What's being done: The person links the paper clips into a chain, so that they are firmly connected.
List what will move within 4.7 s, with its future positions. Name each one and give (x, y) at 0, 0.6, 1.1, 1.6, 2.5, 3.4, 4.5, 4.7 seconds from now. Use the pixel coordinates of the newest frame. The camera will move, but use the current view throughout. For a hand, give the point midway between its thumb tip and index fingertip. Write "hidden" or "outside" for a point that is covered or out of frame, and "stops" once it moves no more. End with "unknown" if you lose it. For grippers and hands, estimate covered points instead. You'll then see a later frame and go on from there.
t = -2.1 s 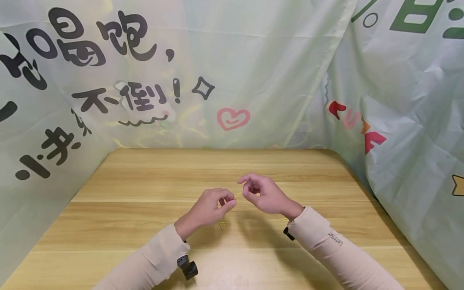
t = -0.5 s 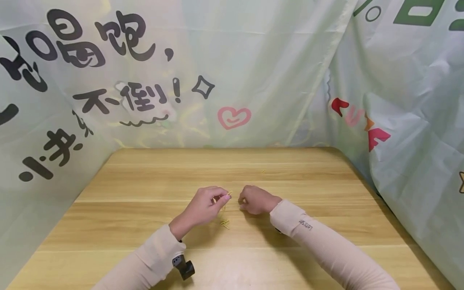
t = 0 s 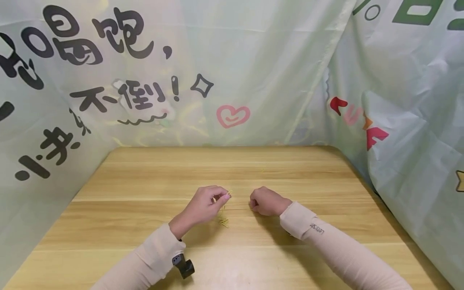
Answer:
yellow paper clip: hidden (252, 209) (251, 205) (248, 193) (243, 192) (240, 196) (240, 190) hidden
right hand: (257, 210) (260, 210) (255, 207) (249, 200) (246, 193) (245, 197) (248, 182) (258, 175)

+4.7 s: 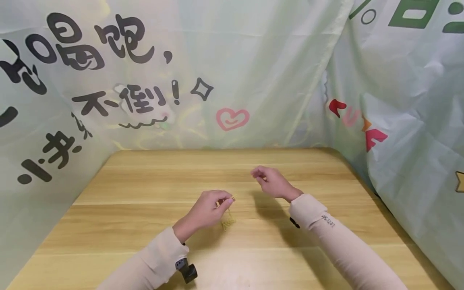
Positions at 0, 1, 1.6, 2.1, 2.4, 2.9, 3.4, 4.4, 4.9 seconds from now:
yellow paper clip: hidden hidden (260, 202) (264, 204) (263, 205) (262, 205) (260, 194) (258, 191) (252, 193)
right hand: (258, 177) (264, 187) (268, 202) (271, 205) (269, 205) (275, 205) (263, 199) (260, 194) (256, 190)

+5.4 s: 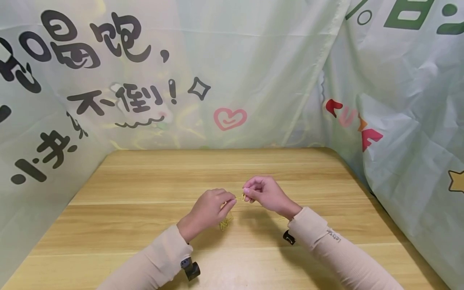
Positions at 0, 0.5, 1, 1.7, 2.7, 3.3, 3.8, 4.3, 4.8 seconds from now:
yellow paper clip chain: (225, 220) (226, 220) (226, 220) (226, 220) (227, 220) (227, 220) (226, 220) (227, 218) (218, 214)
left hand: (239, 203) (240, 203) (239, 201) (240, 203) (239, 201) (240, 202) (239, 203) (238, 197) (219, 187)
right hand: (248, 192) (246, 194) (245, 196) (246, 193) (245, 194) (243, 199) (248, 189) (240, 189) (231, 200)

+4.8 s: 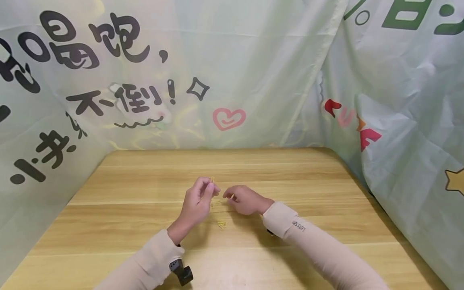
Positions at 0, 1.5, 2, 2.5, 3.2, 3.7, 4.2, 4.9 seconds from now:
yellow paper clip: hidden (242, 207) (246, 189) (246, 191) (241, 187) (238, 186) (240, 188) (239, 193)
left hand: (218, 187) (222, 189) (223, 190) (224, 191) (231, 193) (234, 195) (237, 196) (239, 199)
right hand: (229, 200) (252, 208) (246, 194) (248, 194) (246, 188) (245, 186) (246, 187) (243, 191)

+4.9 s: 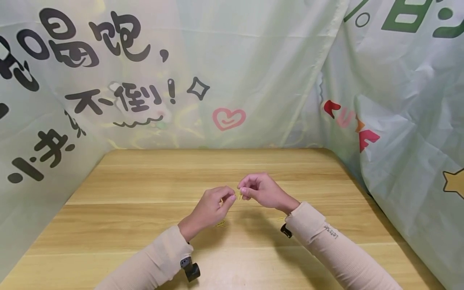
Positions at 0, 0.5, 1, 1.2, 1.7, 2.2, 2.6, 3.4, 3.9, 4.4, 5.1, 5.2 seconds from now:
yellow paper clip chain: (220, 222) (222, 221) (221, 221) (221, 220) (239, 193) (245, 184) (245, 180) (249, 176) (251, 184) (242, 199) (232, 207) (230, 207)
yellow paper clip: (239, 193) (237, 194) (237, 192) (240, 189) (245, 164) (252, 146) (256, 136) (261, 135) (260, 145) (248, 163) hidden hidden
left hand: (239, 199) (238, 200) (237, 198) (238, 198) (245, 215) (246, 226) (247, 229) (248, 223) (244, 210) (252, 173) (243, 182) (242, 182)
right hand: (243, 191) (242, 193) (241, 192) (245, 186) (250, 163) (261, 143) (267, 134) (272, 133) (271, 142) (255, 158) (264, 184) (269, 194)

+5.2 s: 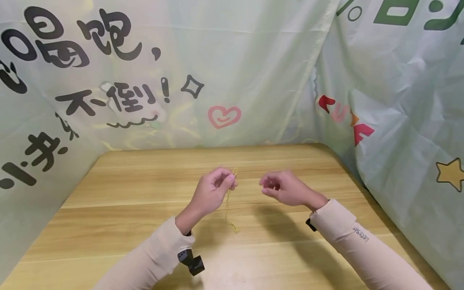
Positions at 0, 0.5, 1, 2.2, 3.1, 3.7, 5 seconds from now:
yellow paper clip chain: (228, 205) (227, 208) (225, 208) (226, 209) (228, 210) (228, 210) (227, 215)
yellow paper clip: hidden hidden hidden (274, 213) (262, 191) (252, 184) (240, 184)
left hand: (239, 180) (236, 182) (234, 183) (237, 185) (239, 188) stops
right hand: (266, 190) (287, 216) (289, 216) (285, 215) (265, 193) (252, 187) (245, 186)

